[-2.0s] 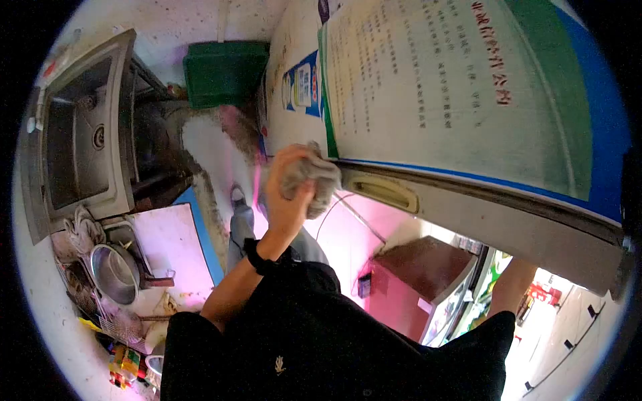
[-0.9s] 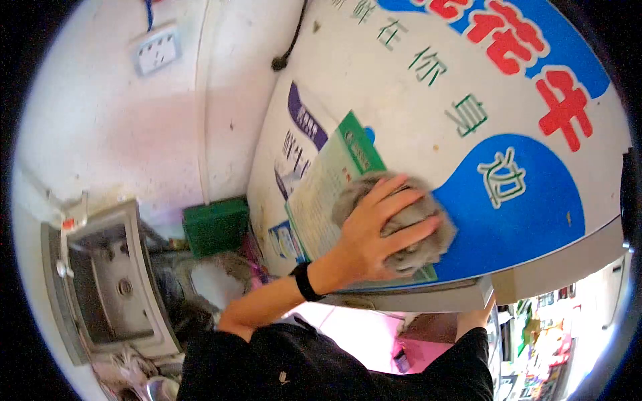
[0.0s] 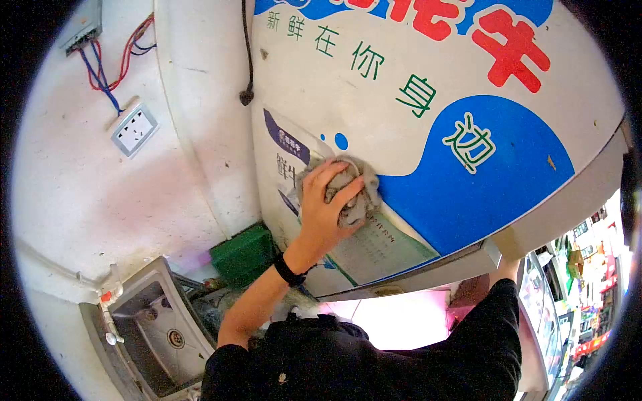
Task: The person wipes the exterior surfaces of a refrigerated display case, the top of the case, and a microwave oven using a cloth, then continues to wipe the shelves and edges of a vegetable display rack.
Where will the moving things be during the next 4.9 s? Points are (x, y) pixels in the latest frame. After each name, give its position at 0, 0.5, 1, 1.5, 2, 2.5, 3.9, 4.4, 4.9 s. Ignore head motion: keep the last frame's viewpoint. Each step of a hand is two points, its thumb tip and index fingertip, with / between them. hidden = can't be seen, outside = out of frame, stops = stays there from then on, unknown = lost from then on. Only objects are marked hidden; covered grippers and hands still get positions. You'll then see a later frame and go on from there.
grey cleaning cloth: (343, 190) (314, 220) (314, 132) (332, 168) (329, 226) (373, 216) (341, 234) (324, 231) (317, 214)
left hand: (361, 208)/(366, 179) (319, 214)/(293, 196) (322, 136)/(310, 103) (349, 171)/(342, 140) (343, 236)/(332, 210) (382, 223)/(397, 206) (344, 242)/(345, 222) (328, 237)/(323, 216) (324, 223)/(319, 203)
right hand: (534, 215)/(529, 203) (531, 219)/(527, 206) (526, 214)/(523, 200) (518, 250)/(522, 231) (506, 248)/(518, 232) (513, 251)/(515, 226) (490, 245)/(498, 226) (479, 242)/(509, 229) (481, 252)/(510, 237)

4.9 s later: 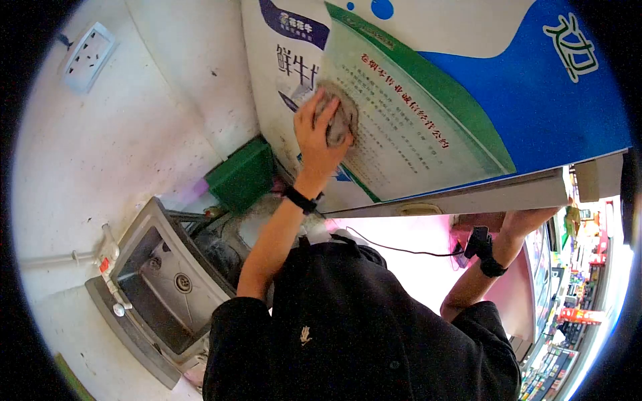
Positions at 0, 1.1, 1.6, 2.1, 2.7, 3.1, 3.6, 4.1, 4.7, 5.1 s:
grey cleaning cloth: (336, 114) (362, 169) (330, 159) (325, 132) (335, 160) (377, 173) (340, 170) (361, 168) (387, 87) (382, 99)
left hand: (343, 125)/(340, 99) (373, 182)/(381, 165) (339, 160)/(332, 143) (334, 135)/(319, 112) (342, 156)/(326, 138) (388, 191)/(401, 174) (344, 181)/(348, 163) (375, 184)/(376, 164) (389, 105)/(399, 63) (381, 109)/(393, 66)
right hand: (529, 181)/(555, 173) (540, 176)/(554, 163) (550, 183)/(560, 168) (537, 178)/(554, 167) (538, 173)/(547, 160) (528, 170)/(558, 165) (558, 194)/(549, 155) (524, 171)/(548, 164) (528, 175)/(546, 170) (521, 172)/(546, 169)

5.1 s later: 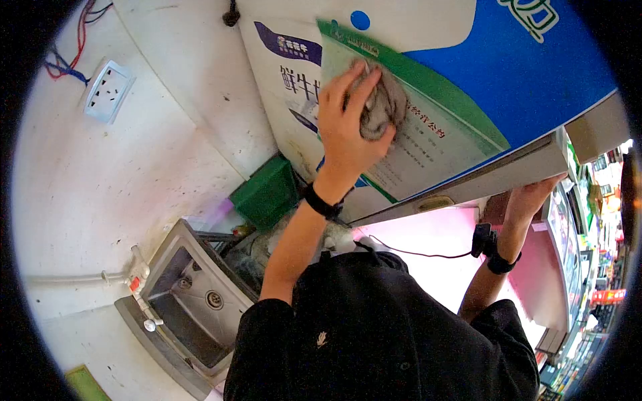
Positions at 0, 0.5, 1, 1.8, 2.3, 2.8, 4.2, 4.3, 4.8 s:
grey cleaning cloth: (376, 102) (369, 86) (368, 85) (348, 83) (341, 91) (343, 90) (346, 174) (346, 162) (352, 170)
left hand: (378, 112)/(379, 70) (372, 104)/(368, 38) (370, 99)/(374, 28) (344, 92)/(352, 24) (340, 87)/(357, 24) (342, 90)/(358, 27) (350, 159)/(337, 147) (349, 154)/(335, 137) (362, 177)/(343, 152)
right hand: (525, 151)/(550, 144) (534, 154)/(541, 144) (530, 152)/(549, 146) (528, 144)/(552, 139) (532, 148)/(551, 138) (538, 151)/(555, 145) (555, 188)/(560, 160) (560, 190)/(558, 155) (567, 198)/(565, 155)

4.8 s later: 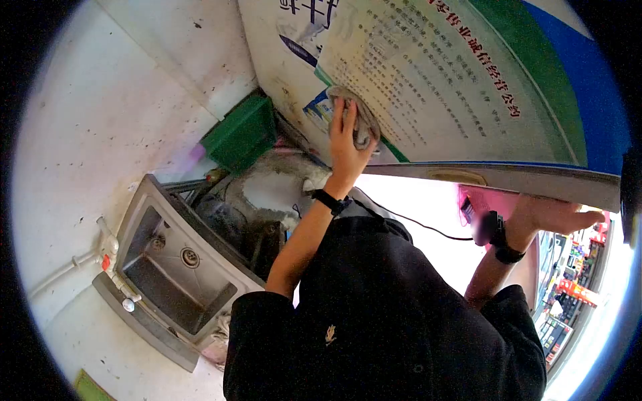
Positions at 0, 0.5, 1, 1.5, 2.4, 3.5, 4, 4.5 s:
grey cleaning cloth: (356, 118) (361, 84) (336, 66) (306, 95) (307, 98) (316, 61) (297, 10) hidden
left hand: (366, 127)/(348, 95) (380, 97)/(371, 65) (341, 69)/(314, 30) (309, 89)/(295, 70) (303, 102)/(296, 74) (312, 39)/(298, 34) (317, 5)/outside unknown
right hand: (597, 227)/(601, 179) (576, 177)/(601, 186) (590, 208)/(599, 181) (591, 217)/(593, 171) (591, 194)/(587, 166) (586, 203)/(584, 164) (575, 204)/(579, 176) (561, 197)/(561, 158)

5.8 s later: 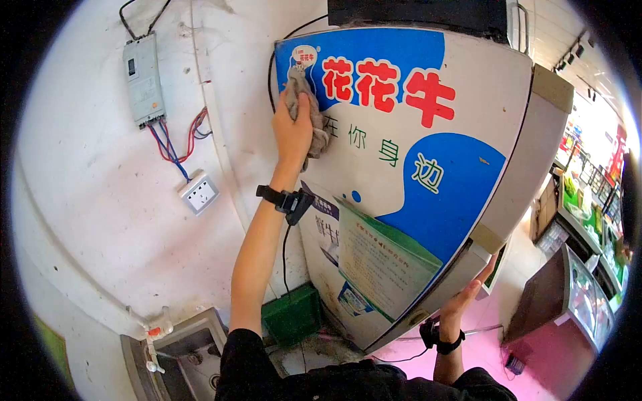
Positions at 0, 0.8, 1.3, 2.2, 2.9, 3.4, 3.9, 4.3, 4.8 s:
grey cleaning cloth: (305, 114) (350, 74) (386, 95) (420, 154) (428, 147) (466, 190) (459, 112) (492, 128) (502, 172)
left hand: (308, 91)/(295, 79) (360, 61)/(342, 38) (399, 74)/(371, 53) (439, 118)/(416, 85) (449, 124)/(424, 89) (476, 184)/(476, 133) (487, 113)/(459, 53) (510, 131)/(501, 69) (511, 174)/(522, 116)

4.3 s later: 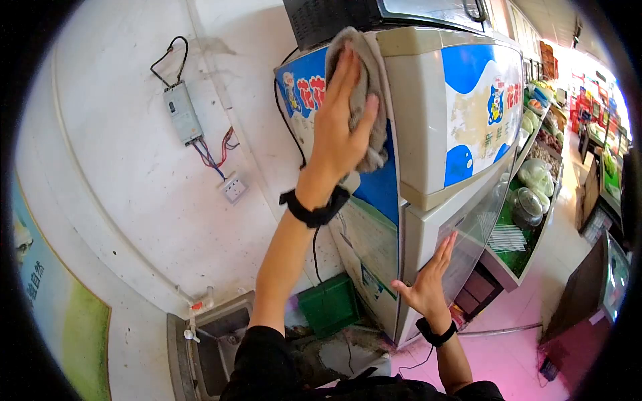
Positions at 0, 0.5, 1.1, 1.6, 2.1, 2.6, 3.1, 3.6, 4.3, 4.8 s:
grey cleaning cloth: (359, 100) (375, 130) (357, 102) (376, 156) (378, 167) (380, 171) (380, 178) (403, 174) (410, 102) (409, 94)
left hand: (377, 96)/(358, 53) (392, 130)/(380, 80) (373, 99)/(351, 58) (386, 164)/(375, 119) (386, 164)/(376, 117) (390, 170)/(381, 126) (389, 174)/(380, 128) (412, 183)/(407, 131) (427, 96)/(412, 27) (425, 97)/(403, 25)

